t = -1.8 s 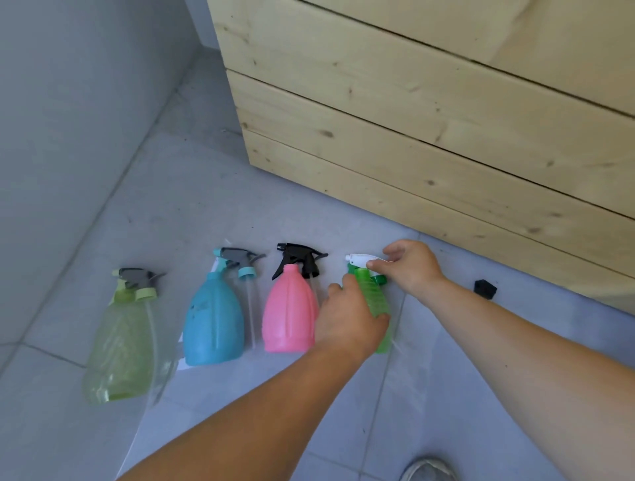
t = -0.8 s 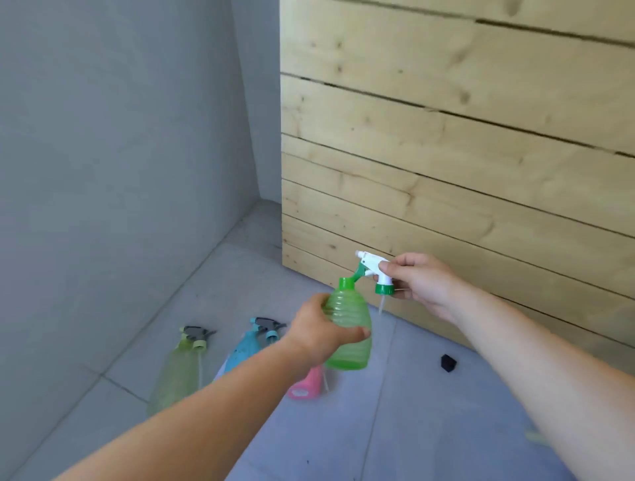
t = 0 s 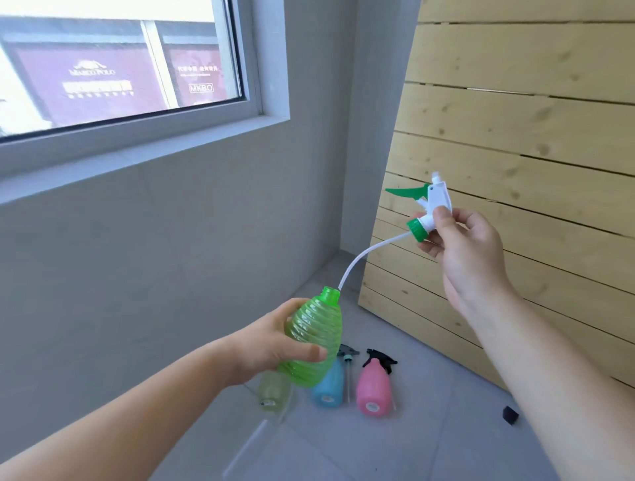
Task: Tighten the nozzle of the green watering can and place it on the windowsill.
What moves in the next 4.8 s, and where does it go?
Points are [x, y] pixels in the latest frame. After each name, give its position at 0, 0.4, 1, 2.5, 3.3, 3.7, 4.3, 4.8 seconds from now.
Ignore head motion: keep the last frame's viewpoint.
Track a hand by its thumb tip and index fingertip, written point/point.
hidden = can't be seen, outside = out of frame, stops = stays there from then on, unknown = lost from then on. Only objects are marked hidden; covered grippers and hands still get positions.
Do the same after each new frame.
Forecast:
green ribbed spray bottle: [313, 337] [342, 341] [350, 340] [361, 340] [366, 326] [365, 321] [348, 298] [276, 188]
white and green spray nozzle: [434, 201] [399, 236] [381, 261] [391, 260] [382, 243] [375, 239] [350, 217] [261, 109]
left hand: [326, 356]/[325, 310] [352, 361]/[352, 313] [357, 353]/[360, 311] [371, 347]/[373, 314] [375, 329]/[375, 307] [377, 330]/[373, 314] [364, 308]/[357, 289] [268, 191]/[275, 178]
right hand: [440, 208]/[438, 214] [403, 242]/[405, 242] [377, 289]/[367, 271] [366, 276]/[369, 274] [382, 268]/[370, 261] [376, 264]/[363, 260] [378, 261]/[366, 259] [281, 205]/[280, 163]

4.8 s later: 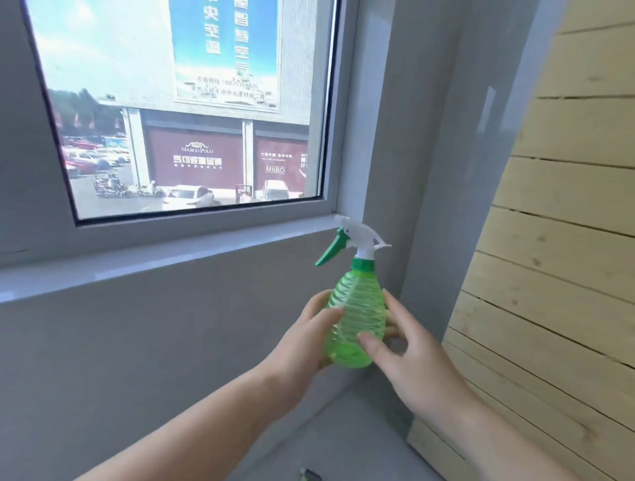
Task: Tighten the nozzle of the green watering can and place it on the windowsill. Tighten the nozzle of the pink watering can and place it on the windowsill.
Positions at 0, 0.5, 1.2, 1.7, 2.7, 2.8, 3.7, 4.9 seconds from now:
green ribbed spray bottle: [356, 317] [312, 196] [305, 203] stops
white and green spray nozzle: [358, 237] [315, 140] [304, 149] [304, 160] stops
black spray nozzle: outside outside outside outside outside outside outside [544, 387]
left hand: [342, 311]/[350, 296] [308, 197]/[303, 188] [302, 199]/[289, 194] [308, 215]/[295, 213] outside outside outside outside/[403, 458]
right hand: [357, 337]/[364, 288] [310, 204]/[324, 182] [305, 209]/[316, 189] [342, 241]/[351, 227] outside outside outside [537, 405]/[537, 399]

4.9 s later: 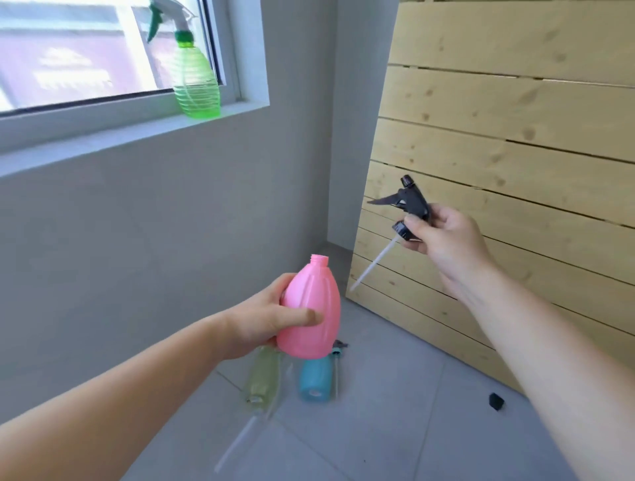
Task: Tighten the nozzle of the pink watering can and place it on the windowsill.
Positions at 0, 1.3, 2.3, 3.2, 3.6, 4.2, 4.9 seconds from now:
pink spray bottle: [311, 310] [328, 331] [340, 332] [351, 327] [349, 326] [356, 325] [354, 316]
black spray nozzle: [410, 202] [351, 244] [353, 249] [358, 246] [355, 242] [359, 242] [366, 236]
left hand: [320, 317]/[317, 283] [336, 339]/[342, 305] [356, 327]/[342, 316] [367, 339]/[361, 330] [361, 318]/[360, 322] [354, 319]/[358, 317] [365, 309]/[358, 306]
right hand: [407, 219]/[406, 214] [356, 263]/[345, 251] [352, 274]/[350, 267] [356, 268]/[354, 260] [354, 263]/[353, 257] [356, 262]/[357, 259] [364, 255]/[365, 254]

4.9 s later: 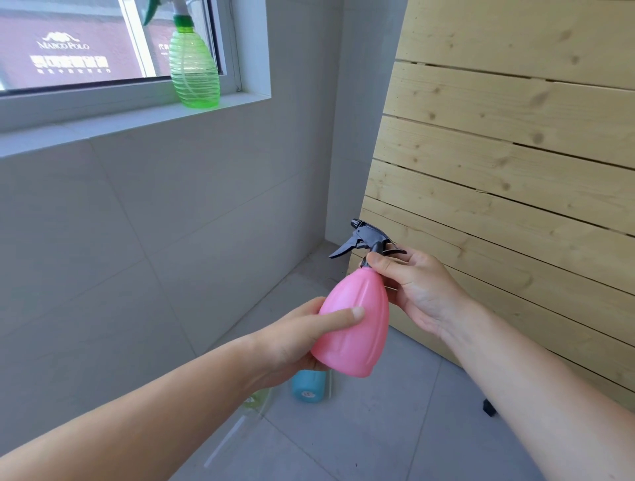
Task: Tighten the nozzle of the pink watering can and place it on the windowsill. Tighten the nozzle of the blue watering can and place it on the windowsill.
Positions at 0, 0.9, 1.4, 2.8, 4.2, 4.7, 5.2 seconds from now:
pink spray bottle: [353, 322] [358, 327] [349, 330] [138, 81] stops
black spray nozzle: [368, 238] [360, 223] [355, 231] outside outside stops
left hand: [366, 315]/[357, 310] [364, 320]/[376, 321] [369, 328]/[361, 314] [101, 60]/[100, 55] [188, 122]/[180, 134] [296, 310]/[285, 315] [323, 363]/[301, 364]
right hand: [365, 258]/[366, 257] [371, 246]/[350, 248] [360, 256]/[349, 259] [118, 81]/[134, 29] [225, 170]/[233, 156] [332, 307]/[336, 305] [328, 346]/[338, 346]

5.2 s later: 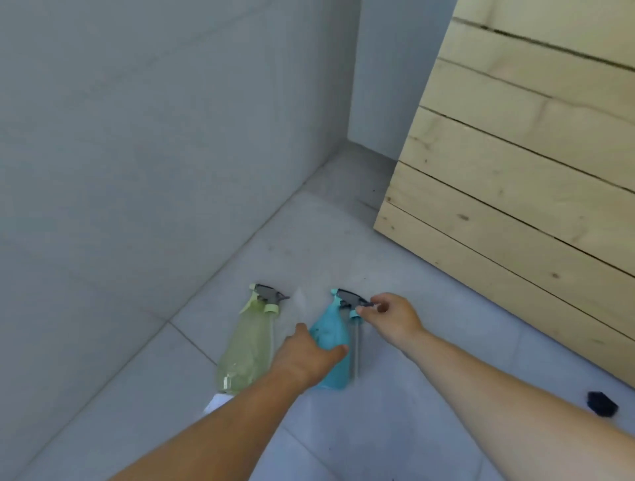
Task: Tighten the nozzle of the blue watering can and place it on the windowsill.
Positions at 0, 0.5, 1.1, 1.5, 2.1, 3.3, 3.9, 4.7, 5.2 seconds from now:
blue spray bottle: [331, 342] [332, 354] [333, 321] [315, 282] [309, 329] [352, 349] [365, 351] [374, 362] [391, 358]
grey and blue spray nozzle: [351, 300] [348, 316] [385, 275] hidden hidden hidden hidden hidden hidden
left hand: [347, 344]/[314, 337] [347, 348]/[320, 346] [354, 349]/[317, 322] unknown
right hand: [355, 310]/[369, 305] [345, 315]/[362, 312] [389, 271]/[392, 277] unknown

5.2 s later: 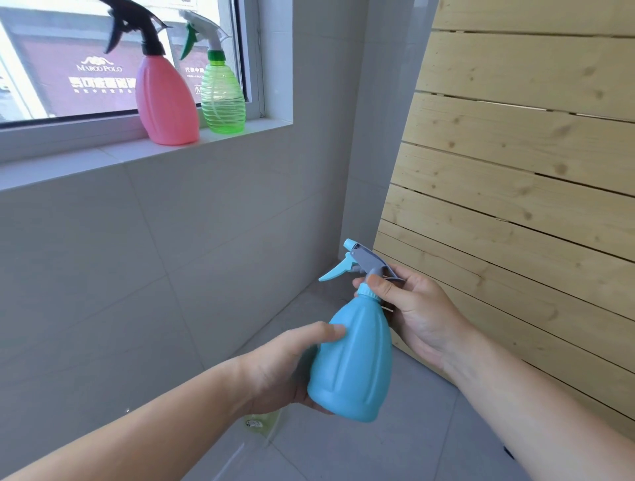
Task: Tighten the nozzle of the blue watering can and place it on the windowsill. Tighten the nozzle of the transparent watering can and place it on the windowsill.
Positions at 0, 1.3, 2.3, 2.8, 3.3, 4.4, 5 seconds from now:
blue spray bottle: [352, 357] [358, 351] [355, 353] [332, 317] [225, 224] [76, 107] [63, 100]
grey and blue spray nozzle: [364, 261] [370, 259] [366, 252] [332, 225] [206, 121] [21, 0] outside
left hand: [350, 338]/[365, 347] [371, 346]/[355, 336] [372, 342]/[370, 335] [334, 296]/[344, 299] [208, 215]/[225, 212] [52, 97]/[62, 89] [42, 102]/[31, 98]
right hand: [366, 278]/[359, 267] [371, 274]/[364, 265] [369, 265]/[356, 275] [362, 276]/[343, 277] [229, 233]/[240, 192] [95, 116]/[100, 83] [140, 138]/[157, 128]

